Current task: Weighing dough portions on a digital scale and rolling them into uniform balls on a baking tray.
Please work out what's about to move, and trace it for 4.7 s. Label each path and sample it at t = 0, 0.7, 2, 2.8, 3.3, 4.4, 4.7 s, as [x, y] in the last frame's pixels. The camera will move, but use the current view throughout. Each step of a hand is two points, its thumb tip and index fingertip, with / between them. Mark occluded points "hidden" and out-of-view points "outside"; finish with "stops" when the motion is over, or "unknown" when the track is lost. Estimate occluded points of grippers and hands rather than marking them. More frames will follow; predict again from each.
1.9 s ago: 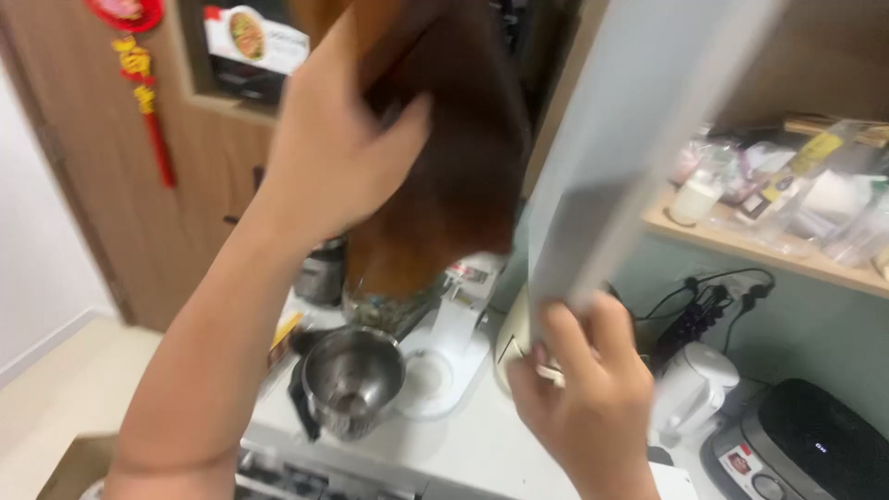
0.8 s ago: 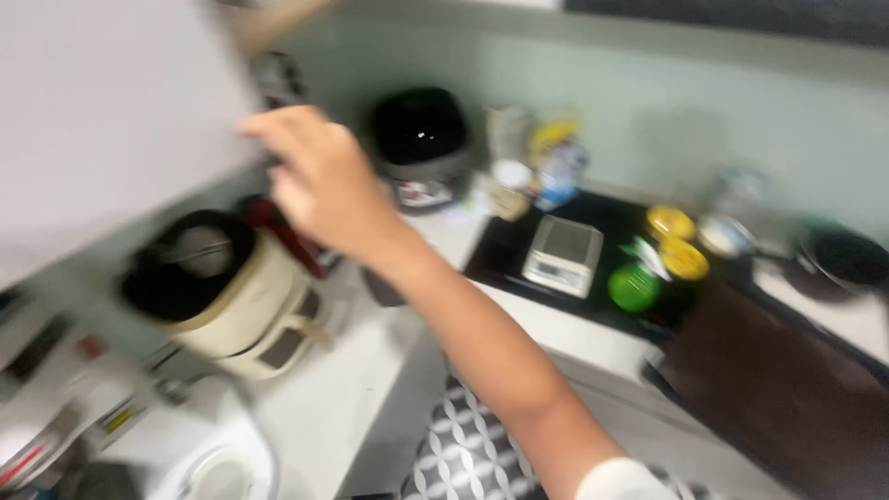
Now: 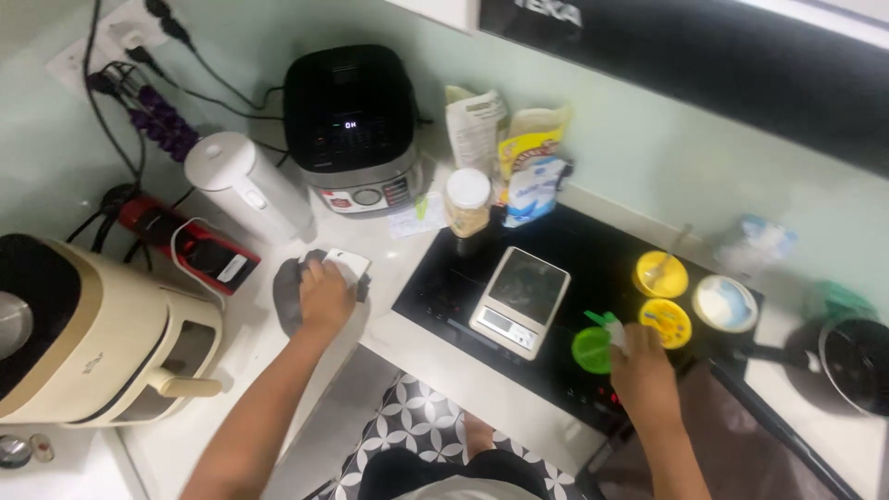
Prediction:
white dough scraper: [344, 267] [276, 205] [223, 216] [210, 223] [280, 207] [311, 213] [327, 221]
small dark dough piece: hidden hidden [312, 260] [315, 260] [337, 261] [320, 237] [320, 237]
left hand: [354, 293]/[334, 274] [325, 259]/[316, 254] [293, 284]/[279, 285] [273, 293]/[258, 301] [305, 273]/[288, 277] [339, 273]/[334, 267] [356, 277]/[350, 274]
right hand: [612, 348]/[624, 332] [367, 269]/[364, 258] [360, 242]/[357, 228] [341, 298]/[349, 249] [353, 295]/[349, 259] [466, 271]/[480, 244] [379, 283]/[378, 267]

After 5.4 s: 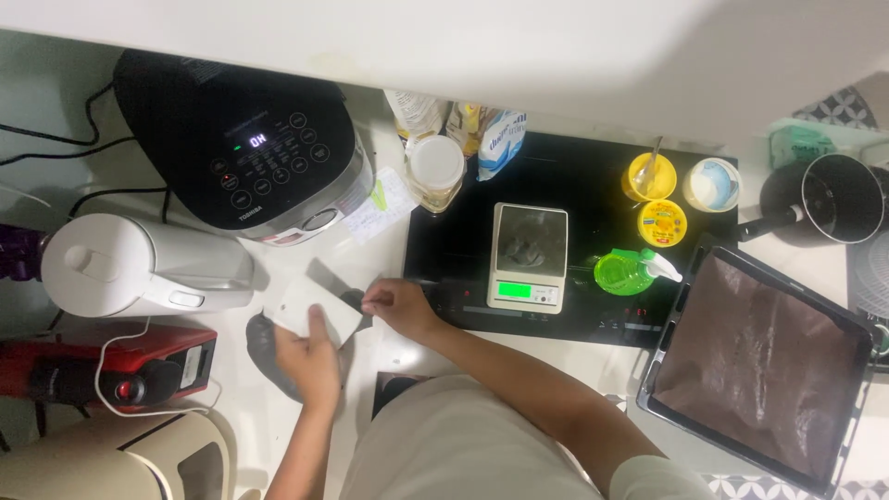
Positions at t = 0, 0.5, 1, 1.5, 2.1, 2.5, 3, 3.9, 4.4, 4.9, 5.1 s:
white dough scraper: [311, 308] [348, 322] [360, 293] [351, 318] [317, 331] [322, 326] [345, 318] [333, 313] stops
green spray bottle: [628, 271] [628, 271] [628, 271] [622, 268] [594, 184] stops
dark dough ball: [525, 250] [525, 250] [525, 250] [524, 249] [523, 247] [525, 251] [525, 251] [459, 313] [449, 330] [464, 352] [477, 369]
small dark dough piece: [354, 306] [324, 321] [335, 330] [335, 330] [335, 330] [350, 312] [363, 311] stops
left hand: [316, 309]/[308, 303] [345, 326]/[334, 327] [361, 301]/[346, 306] [360, 325]/[345, 319] [320, 336]/[308, 325] [323, 330]/[311, 321] [345, 317]/[328, 317] [483, 334]/[471, 292] [487, 332]/[478, 313] [480, 328]/[482, 332] [501, 351]/[505, 351]
right hand: [364, 310]/[366, 305] [371, 315]/[370, 304] [443, 279]/[440, 263] [640, 266]/[656, 244] [512, 209]/[513, 194] [364, 308]/[356, 285] [395, 295]/[389, 287] [522, 277]/[461, 222] [533, 265]/[404, 280] [567, 335]/[565, 283] [727, 363]/[763, 337]

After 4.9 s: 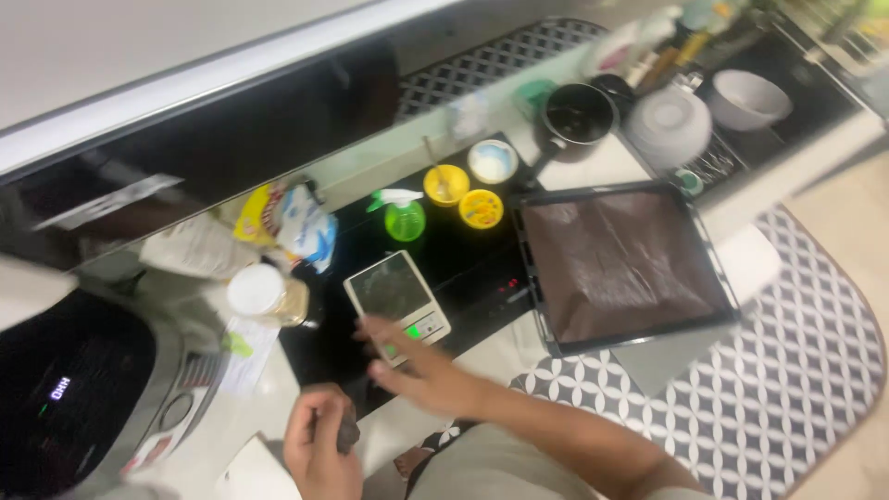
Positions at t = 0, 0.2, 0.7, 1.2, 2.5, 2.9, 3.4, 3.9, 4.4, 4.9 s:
lined black baking tray: [622, 267] [622, 267] [630, 257] [610, 243] [613, 241] [610, 236] stops
dark dough ball: [346, 432] [388, 432] hidden hidden hidden hidden [580, 286] [492, 338] [370, 410] hidden
left hand: [337, 404]/[340, 407] [392, 403]/[396, 401] [547, 271]/[531, 278] [551, 274]/[541, 291] [558, 270]/[539, 284] [563, 265]/[536, 281] [605, 261]/[587, 251] [513, 381]/[500, 366] [424, 421]/[409, 413] [470, 350]/[461, 347]
right hand: [387, 365]/[366, 324] [556, 286]/[563, 250] [617, 280]/[612, 226] [624, 262]/[623, 208] [620, 262]/[606, 207] [619, 257]/[604, 203] [595, 205]/[542, 236] [443, 301]/[361, 389] [381, 322]/[273, 415] [443, 253]/[332, 319]

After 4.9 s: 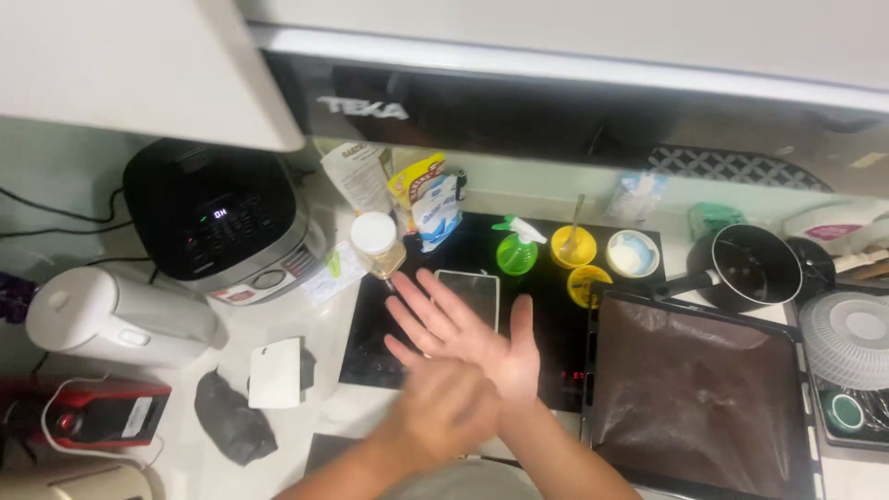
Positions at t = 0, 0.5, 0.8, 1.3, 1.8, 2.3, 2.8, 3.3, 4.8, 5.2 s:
left hand: [491, 397]/[484, 388] [527, 409]/[523, 390] [539, 399]/[536, 391] [546, 400]/[540, 385] [528, 408]/[525, 397] [536, 425]/[531, 407] [542, 426]/[538, 406] [536, 411]/[530, 388] [563, 439]/[559, 427] [561, 453]/[558, 432]
right hand: [523, 297]/[400, 288] [554, 292]/[422, 294] [571, 288]/[436, 288] [572, 302]/[437, 301] [573, 317]/[434, 309] [575, 317]/[435, 312] [571, 315]/[430, 314] [569, 317]/[433, 318] [590, 340]/[453, 332] [605, 335]/[470, 328]

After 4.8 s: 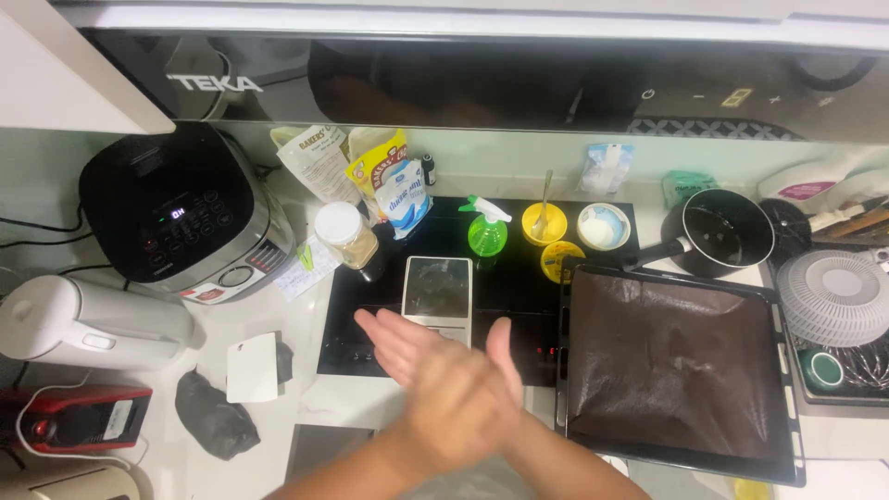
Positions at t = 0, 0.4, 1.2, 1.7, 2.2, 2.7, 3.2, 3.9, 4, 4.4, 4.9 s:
dark dough ball: hidden hidden hidden hidden hidden [486, 351] [496, 353] [515, 357] [511, 360] [505, 364] hidden
left hand: [505, 408]/[497, 396] [503, 421]/[496, 401] [506, 396]/[499, 384] [513, 364]/[507, 354] [534, 385]/[531, 369] [518, 362]/[489, 274] [553, 389]/[544, 284] [493, 368]/[493, 339] [491, 365]/[494, 337] [494, 376]/[492, 352] [506, 407]/[512, 387]
right hand: [522, 308]/[390, 309] [538, 302]/[406, 304] [531, 305]/[400, 302] [550, 293]/[422, 291] [580, 286]/[449, 280] [539, 278]/[439, 289] [529, 295]/[434, 289] [560, 274]/[441, 281] [560, 274]/[439, 283] [554, 275]/[431, 288] [533, 289]/[412, 300]

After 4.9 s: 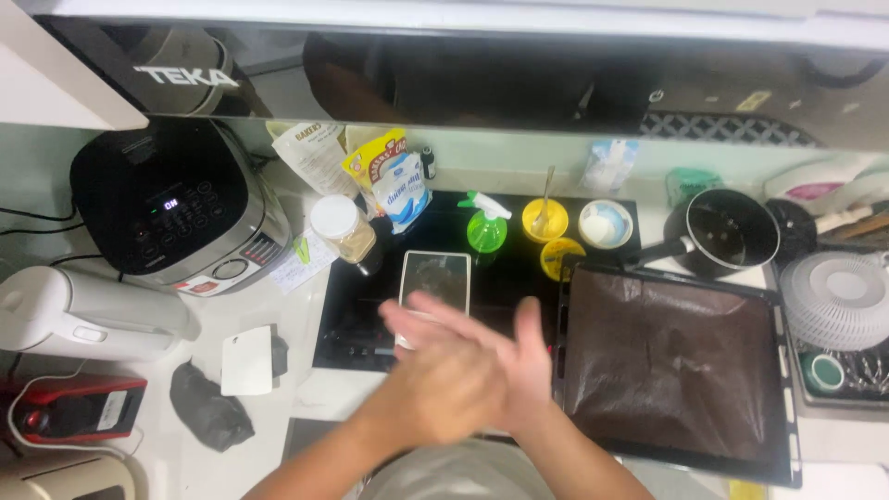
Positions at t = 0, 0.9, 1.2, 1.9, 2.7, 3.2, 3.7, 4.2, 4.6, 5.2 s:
left hand: [496, 409]/[502, 390] [503, 409]/[501, 389] [500, 419]/[500, 395] [503, 408]/[502, 386] [507, 403]/[502, 381] [516, 431]/[509, 413] [500, 388]/[497, 369] [520, 415]/[517, 395] [529, 415]/[527, 399] [535, 389]/[533, 374]
right hand: [526, 290]/[400, 298] [535, 298]/[406, 292] [536, 300]/[404, 294] [531, 301]/[399, 301] [546, 304]/[409, 297] [539, 296]/[399, 297] [535, 295]/[403, 298] [551, 289]/[414, 289] [555, 304]/[427, 297] [578, 305]/[448, 289]

